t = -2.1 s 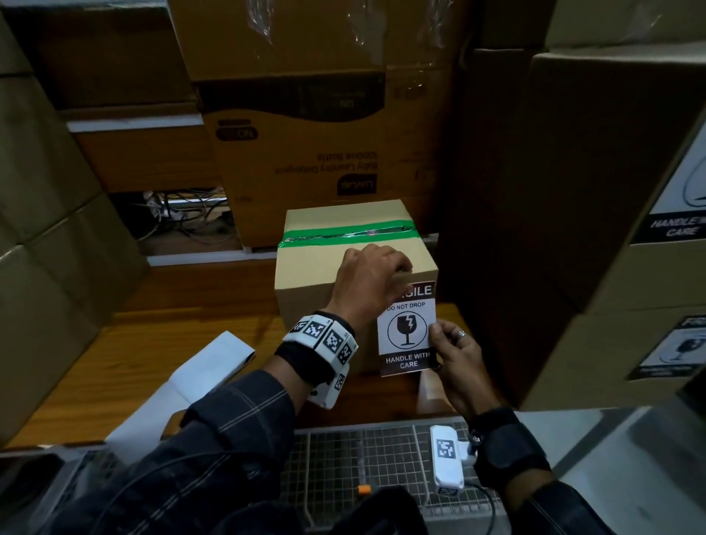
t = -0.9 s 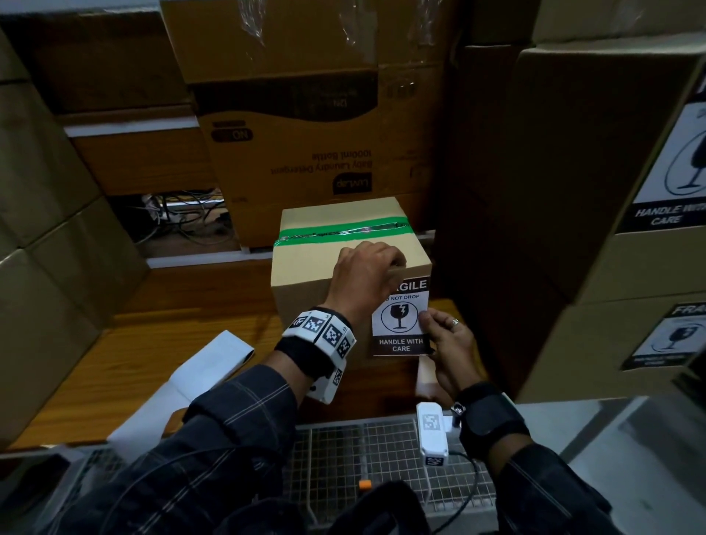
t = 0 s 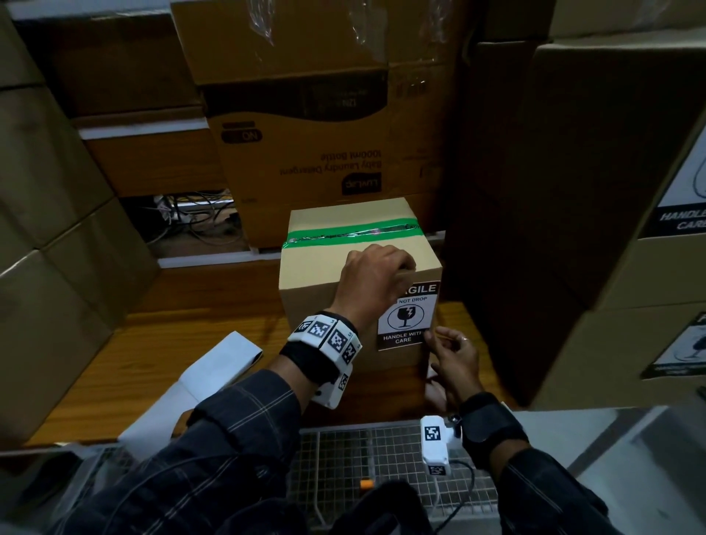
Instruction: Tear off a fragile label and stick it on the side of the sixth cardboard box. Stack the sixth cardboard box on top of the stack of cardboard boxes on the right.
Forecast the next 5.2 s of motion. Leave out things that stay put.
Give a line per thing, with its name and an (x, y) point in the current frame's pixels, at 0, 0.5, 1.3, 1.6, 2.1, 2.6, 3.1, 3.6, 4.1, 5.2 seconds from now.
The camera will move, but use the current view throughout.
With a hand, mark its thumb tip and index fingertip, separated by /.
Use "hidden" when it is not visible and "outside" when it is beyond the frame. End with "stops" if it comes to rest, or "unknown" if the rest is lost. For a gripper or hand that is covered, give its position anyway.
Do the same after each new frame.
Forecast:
cardboard box with green tape: (355, 280) (355, 280) (355, 280) (356, 286) (356, 282) (336, 257) outside outside outside outside
fragile label: (407, 315) (407, 315) (403, 312) (401, 311) (400, 309) (390, 267) outside hidden outside outside
left hand: (407, 280)/(409, 266) (404, 276)/(408, 263) (299, 312)/(259, 283) (314, 333)/(281, 298) (314, 340)/(277, 301) (281, 314)/(244, 261) outside unknown
right hand: (425, 335)/(436, 331) (397, 304)/(433, 284) (416, 310)/(432, 291) (422, 295)/(427, 285) (373, 330)/(425, 285) (382, 304)/(416, 258) outside unknown

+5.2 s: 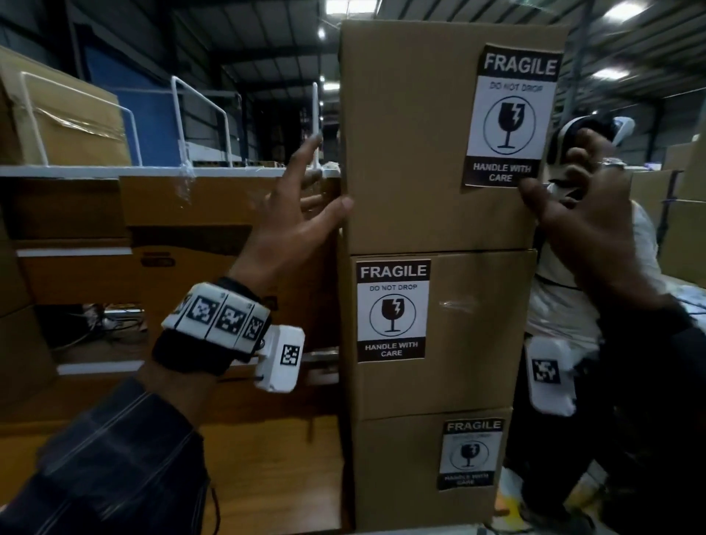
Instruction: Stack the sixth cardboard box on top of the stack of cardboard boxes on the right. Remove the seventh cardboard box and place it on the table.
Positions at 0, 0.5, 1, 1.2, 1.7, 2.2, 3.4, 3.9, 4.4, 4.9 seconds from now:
cardboard box with untaped flaps: outside outside outside outside outside outside outside outside outside (143, 414)
left hand: (350, 201)/(318, 131) (139, 412)/(130, 351) outside outside outside outside outside outside outside (71, 491)/(69, 455)
right hand: (523, 182)/(574, 134) (275, 430)/(286, 388) (16, 525)/(24, 475) outside outside outside outside outside (21, 410)/(54, 361) (197, 472)/(218, 430)

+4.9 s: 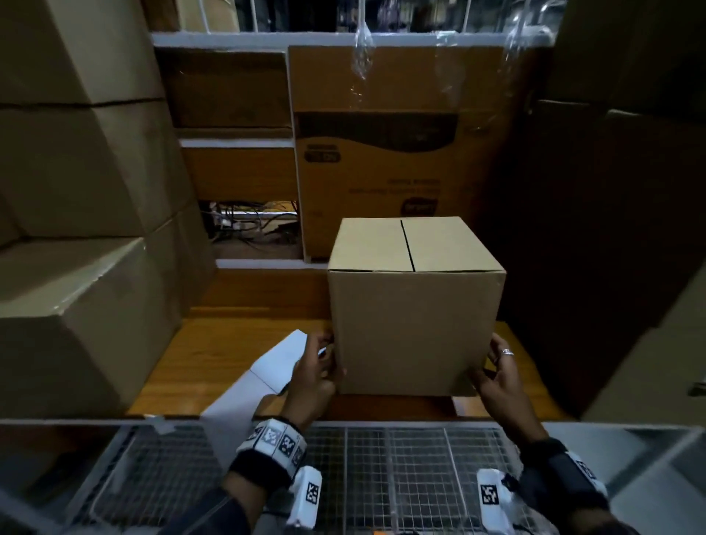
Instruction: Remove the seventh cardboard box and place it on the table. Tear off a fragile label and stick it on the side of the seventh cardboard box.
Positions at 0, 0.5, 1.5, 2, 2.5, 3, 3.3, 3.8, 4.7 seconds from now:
cardboard box with untaped flaps: (414, 307) (429, 320) (342, 311) stops
white folded strip of labels: (265, 381) (265, 381) (244, 381) (210, 387) (218, 388) (225, 380) (239, 371) (235, 373) (231, 379)
fragile label: hidden hidden hidden hidden hidden (230, 370) (235, 379) (233, 379) (224, 391)
left hand: (347, 367)/(338, 337) (354, 389)/(355, 355) (226, 413)/(239, 401) (187, 419)/(199, 409) (205, 410)/(212, 409) (204, 417)/(212, 410) (201, 418)/(210, 408) (195, 421)/(209, 403) (193, 435)/(196, 429)
right hand: (465, 362)/(479, 327) (472, 378)/(485, 349) (268, 370)/(264, 364) (225, 386)/(236, 375) (229, 401)/(236, 374) (251, 337)/(252, 335) (291, 307)/(290, 311) (261, 349)/(261, 340) (220, 416)/(225, 417)

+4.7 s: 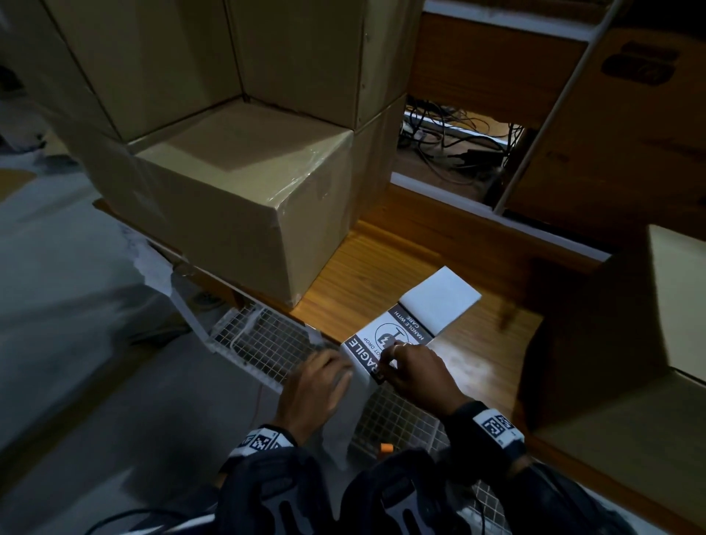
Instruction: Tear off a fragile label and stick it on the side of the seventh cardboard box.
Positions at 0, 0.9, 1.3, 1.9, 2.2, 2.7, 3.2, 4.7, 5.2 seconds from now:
white folded strip of labels: (397, 333) (399, 327) (398, 329) (398, 329) (382, 349) (389, 336) (408, 323) stops
fragile label: (386, 341) (388, 331) (388, 334) (391, 338) (422, 310) (486, 267) (441, 296) outside outside
left hand: (349, 373)/(351, 366) (366, 358)/(356, 365) (367, 358)/(363, 370) (354, 350)/(355, 355) (350, 355)/(349, 365) (345, 347)/(344, 356) (415, 331)/(417, 305) outside outside
right hand: (377, 366)/(380, 368) (402, 349)/(399, 352) (399, 359)/(397, 364) (409, 352)/(408, 356) (451, 312)/(447, 325) (530, 271)/(525, 270) (455, 299)/(451, 292) outside outside

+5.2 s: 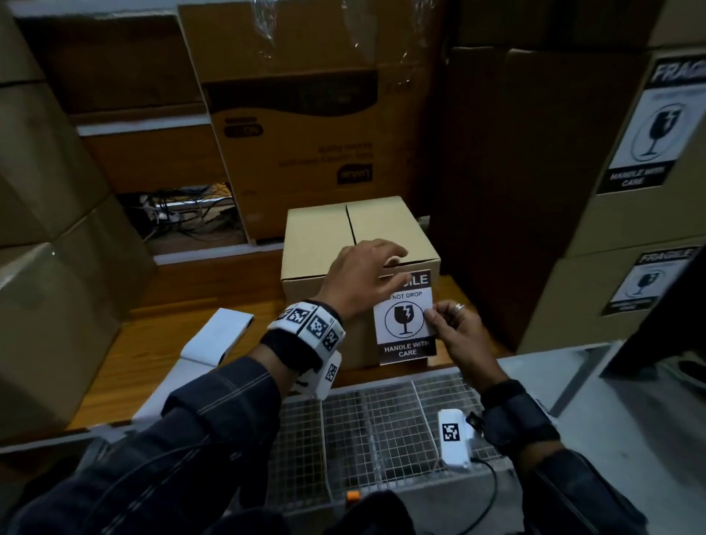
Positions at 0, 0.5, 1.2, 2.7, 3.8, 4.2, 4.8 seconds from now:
fragile label: (404, 317) (405, 313) (404, 310) (403, 304) stops
left hand: (408, 274)/(404, 252) (405, 273)/(400, 260) (404, 271)/(401, 261) (404, 268)/(400, 260) (393, 268)/(398, 256) (386, 273)/(393, 245) (325, 320)/(279, 279)
right hand: (429, 312)/(424, 314) (429, 308)/(424, 308) (417, 314)/(428, 302) (422, 323)/(439, 318) (380, 315)/(422, 296) (400, 319)/(428, 303) (431, 325)/(430, 318)

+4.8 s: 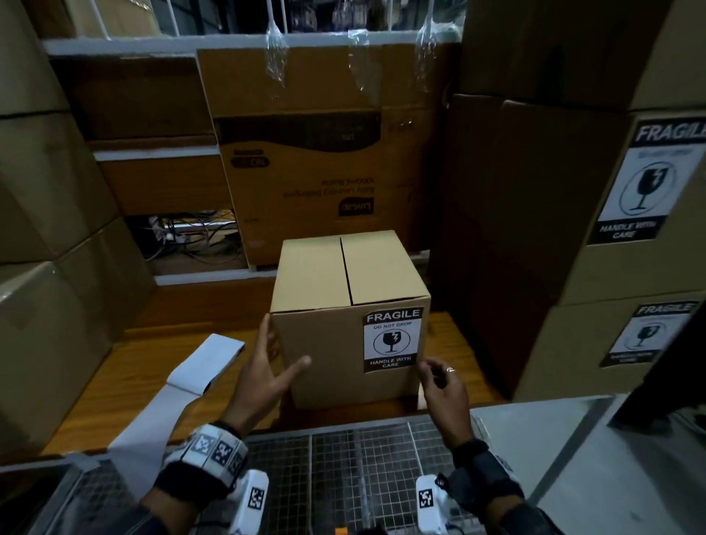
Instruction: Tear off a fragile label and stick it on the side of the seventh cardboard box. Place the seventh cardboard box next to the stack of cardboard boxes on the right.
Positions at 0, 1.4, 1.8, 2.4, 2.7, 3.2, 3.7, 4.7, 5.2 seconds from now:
cardboard box with untaped flaps: (349, 318) (410, 285) (409, 283) stops
fragile label: (392, 340) (438, 276) (444, 268) stops
cardboard box with clear tape: (42, 353) (42, 353) (42, 353) (42, 353) (42, 353) (42, 353) (42, 353) outside (165, 298)
left hand: (310, 357)/(267, 312) (365, 291)/(349, 253) (374, 290)/(356, 250) (340, 309)/(322, 278) (273, 346)/(259, 322) (16, 366)/outside outside outside (95, 318)/(47, 295)
right hand: (422, 367)/(421, 359) (430, 316)/(443, 312) (427, 302)/(454, 299) (415, 320)/(422, 320) (354, 338)/(351, 334) (203, 342)/(198, 338) outside (19, 353)/(24, 307) (214, 305)/(229, 257)

